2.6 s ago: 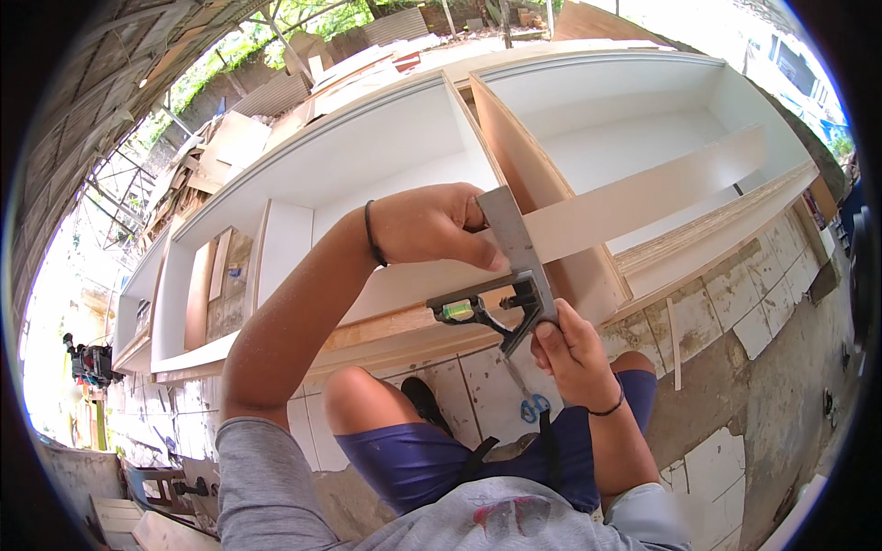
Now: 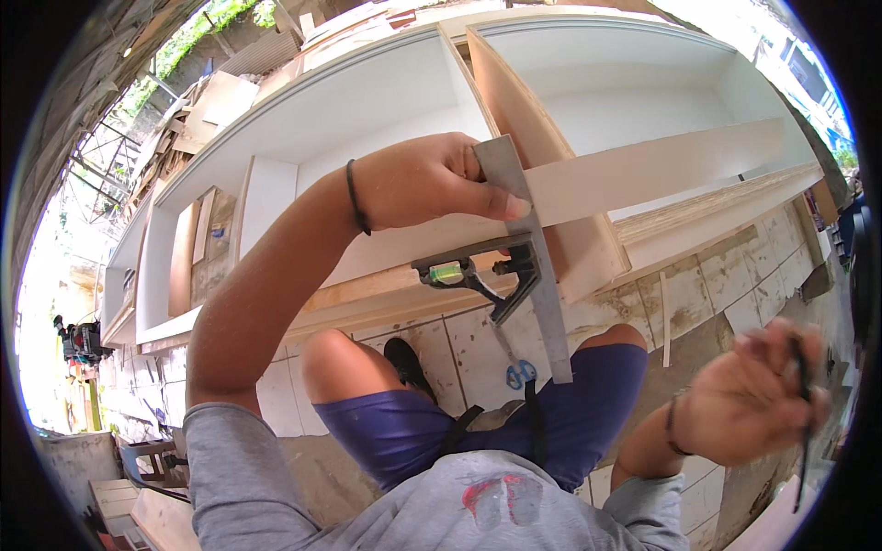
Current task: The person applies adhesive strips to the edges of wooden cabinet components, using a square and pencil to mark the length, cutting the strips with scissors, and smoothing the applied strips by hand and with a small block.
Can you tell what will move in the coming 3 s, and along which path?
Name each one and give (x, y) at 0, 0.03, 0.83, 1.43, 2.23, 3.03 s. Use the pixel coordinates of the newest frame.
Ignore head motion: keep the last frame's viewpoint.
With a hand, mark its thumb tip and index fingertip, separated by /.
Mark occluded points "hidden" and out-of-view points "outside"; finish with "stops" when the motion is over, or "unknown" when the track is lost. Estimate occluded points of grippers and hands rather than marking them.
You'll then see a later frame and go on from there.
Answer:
long pale edge banding strip: (544, 194) (542, 192) (467, 216) (535, 196) (531, 192) (542, 203)
dark green pencil: (803, 413) (770, 391) (609, 280) (599, 274) (644, 337) (601, 336)
left hand: (517, 217)/(515, 218) (516, 216)/(513, 218) (474, 253)/(494, 240) (499, 231)/(506, 224) (498, 223)/(492, 221) (508, 234)/(507, 230)
right hand: (788, 415)/(812, 374) (767, 402)/(793, 357) (543, 289)/(541, 296) (535, 282)/(536, 290) (606, 289)/(596, 273) (553, 280)/(561, 261)

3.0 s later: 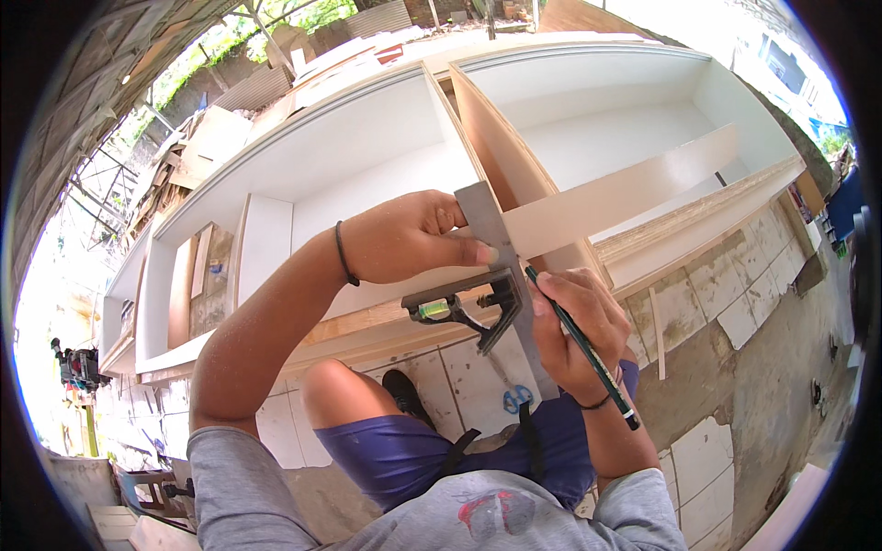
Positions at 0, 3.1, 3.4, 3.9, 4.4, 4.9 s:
long pale edge banding strip: (524, 229) (523, 216) (523, 225) (503, 231) (478, 219) (489, 239)
metal combination square: (504, 289) (512, 275) (507, 284) (670, 377) (590, 366) (599, 377)
left hand: (493, 259)/(493, 256) (498, 241)/(502, 238) (497, 250)/(489, 249) (510, 263)/(493, 223) (491, 243)/(475, 193) (494, 267)/(480, 215)
right hand: (537, 298)/(542, 280) (799, 454)/(822, 411) (532, 372)/(531, 355) (650, 405)/(647, 416) (567, 393)/(570, 390) (544, 412)/(553, 405)

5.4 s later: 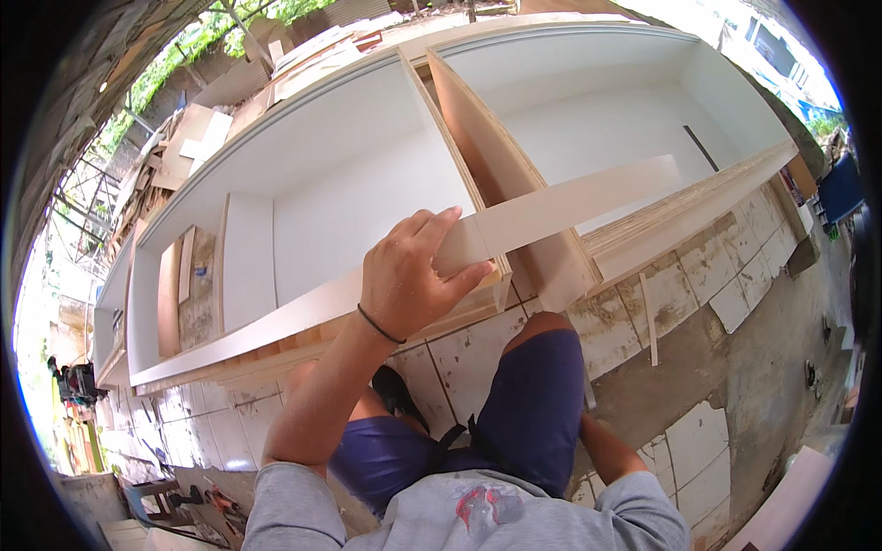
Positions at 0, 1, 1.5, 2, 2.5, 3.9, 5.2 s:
long pale edge banding strip: (455, 245) (460, 277) (468, 302) (473, 308) (477, 309) (471, 305) (478, 312)
blue-handled scissors: hidden (560, 403) (535, 359) (542, 361) (546, 364) stops
left hand: (485, 266)/(454, 212) (473, 301)/(458, 240) (475, 325)/(469, 258) (478, 329)/(475, 264) (481, 328)/(477, 266) (479, 325)/(472, 263) (480, 332)/(473, 272)
right hand: (550, 405)/(559, 392) (529, 456)/(533, 401) (496, 419)/(503, 358) (495, 426)/(507, 363) (500, 424)/(510, 365) (497, 426)/(508, 357) (498, 419)/(512, 369)

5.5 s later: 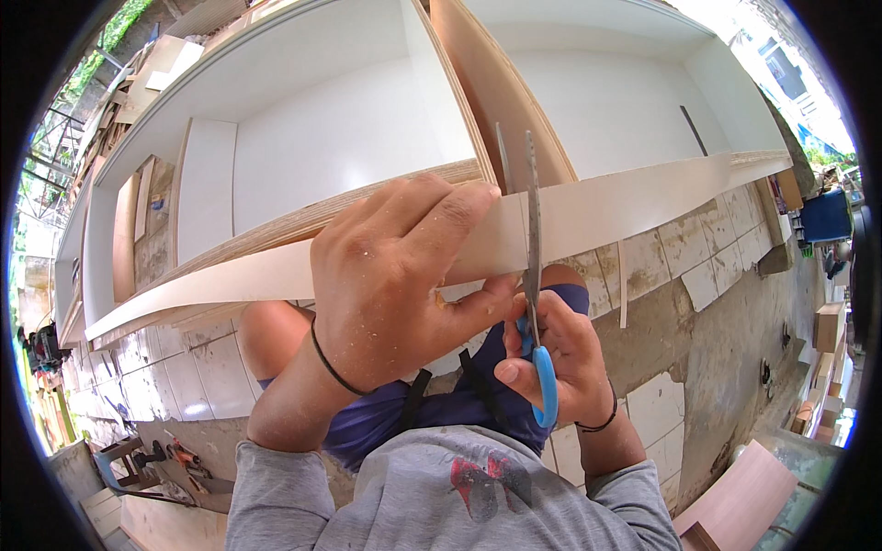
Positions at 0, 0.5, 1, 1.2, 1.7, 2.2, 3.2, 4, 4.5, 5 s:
long pale edge banding strip: (482, 241) (486, 247) (485, 248) (485, 250) (490, 255) (488, 253) (487, 248) (489, 255) (485, 257) (494, 262)
left hand: (481, 266)/(489, 186) (482, 271)/(489, 193) (483, 278)/(487, 202) (483, 279)/(487, 201) (485, 283)/(494, 205) (485, 285)/(489, 206) (484, 276)/(487, 202) (487, 284)/(491, 211) (485, 285)/(485, 212) (494, 291)/(493, 219)

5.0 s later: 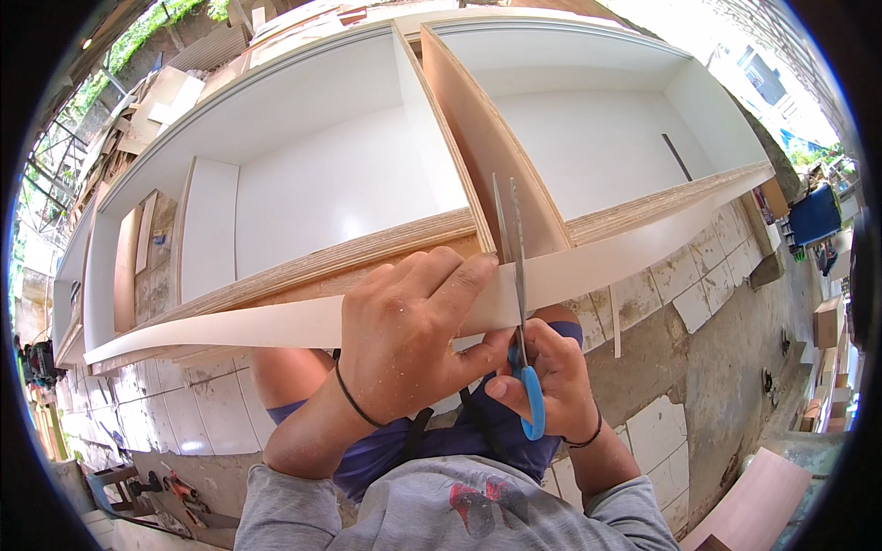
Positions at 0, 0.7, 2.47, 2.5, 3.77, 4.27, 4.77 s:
long pale edge banding strip: (487, 300) (482, 305) (341, 316) (334, 318) (308, 314) (241, 340) (219, 328)
blue-handled scissors: (522, 337) (515, 340) (513, 329) (513, 329) (597, 355) hidden hidden
left hand: (488, 326)/(485, 264) (481, 335)/(480, 269) (492, 326)/(485, 262) (493, 325)/(487, 262) (509, 323)/(494, 245) (534, 328)/(513, 247) (547, 281)/(519, 222)
right hand: (481, 388)/(499, 345) (478, 394)/(495, 349) (479, 364)/(499, 337) (479, 364)/(499, 337) (589, 345)/(596, 342) (560, 371)/(564, 370) (386, 359)/(367, 291)

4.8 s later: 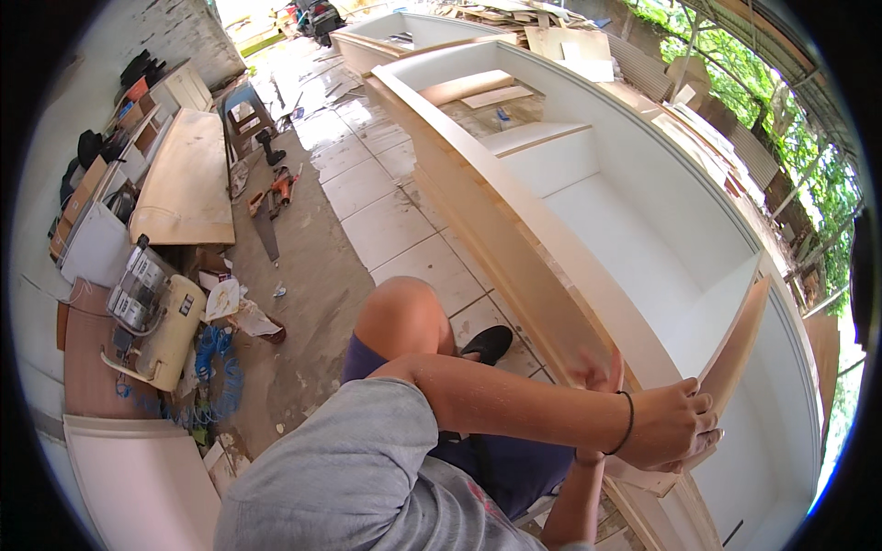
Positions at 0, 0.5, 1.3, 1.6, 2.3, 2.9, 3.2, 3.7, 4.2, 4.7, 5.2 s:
long pale edge banding strip: (551, 237) (522, 149) (466, 160) (474, 168) (471, 171) (472, 166) (462, 143) (445, 113) (404, 136) (418, 135) (424, 130)
left hand: (679, 466)/(709, 430) (558, 211)/(546, 177) (428, 116)/(436, 120) (431, 119)/(437, 121) (431, 121)/(434, 124) (443, 125)/(450, 127) (411, 88)/(421, 92) (389, 62)/(396, 63) (366, 94)/(369, 98) (372, 92)/(373, 98) (376, 90)/(377, 93)
right hand: (582, 388)/(613, 351) (711, 275)/(700, 245) (686, 445)/(696, 429) (671, 395)/(670, 379) (596, 335)/(601, 340) (626, 361)/(648, 366) (649, 379)/(677, 389) (645, 408)/(685, 423) (661, 381)/(690, 394) (685, 385)/(722, 392) unknown

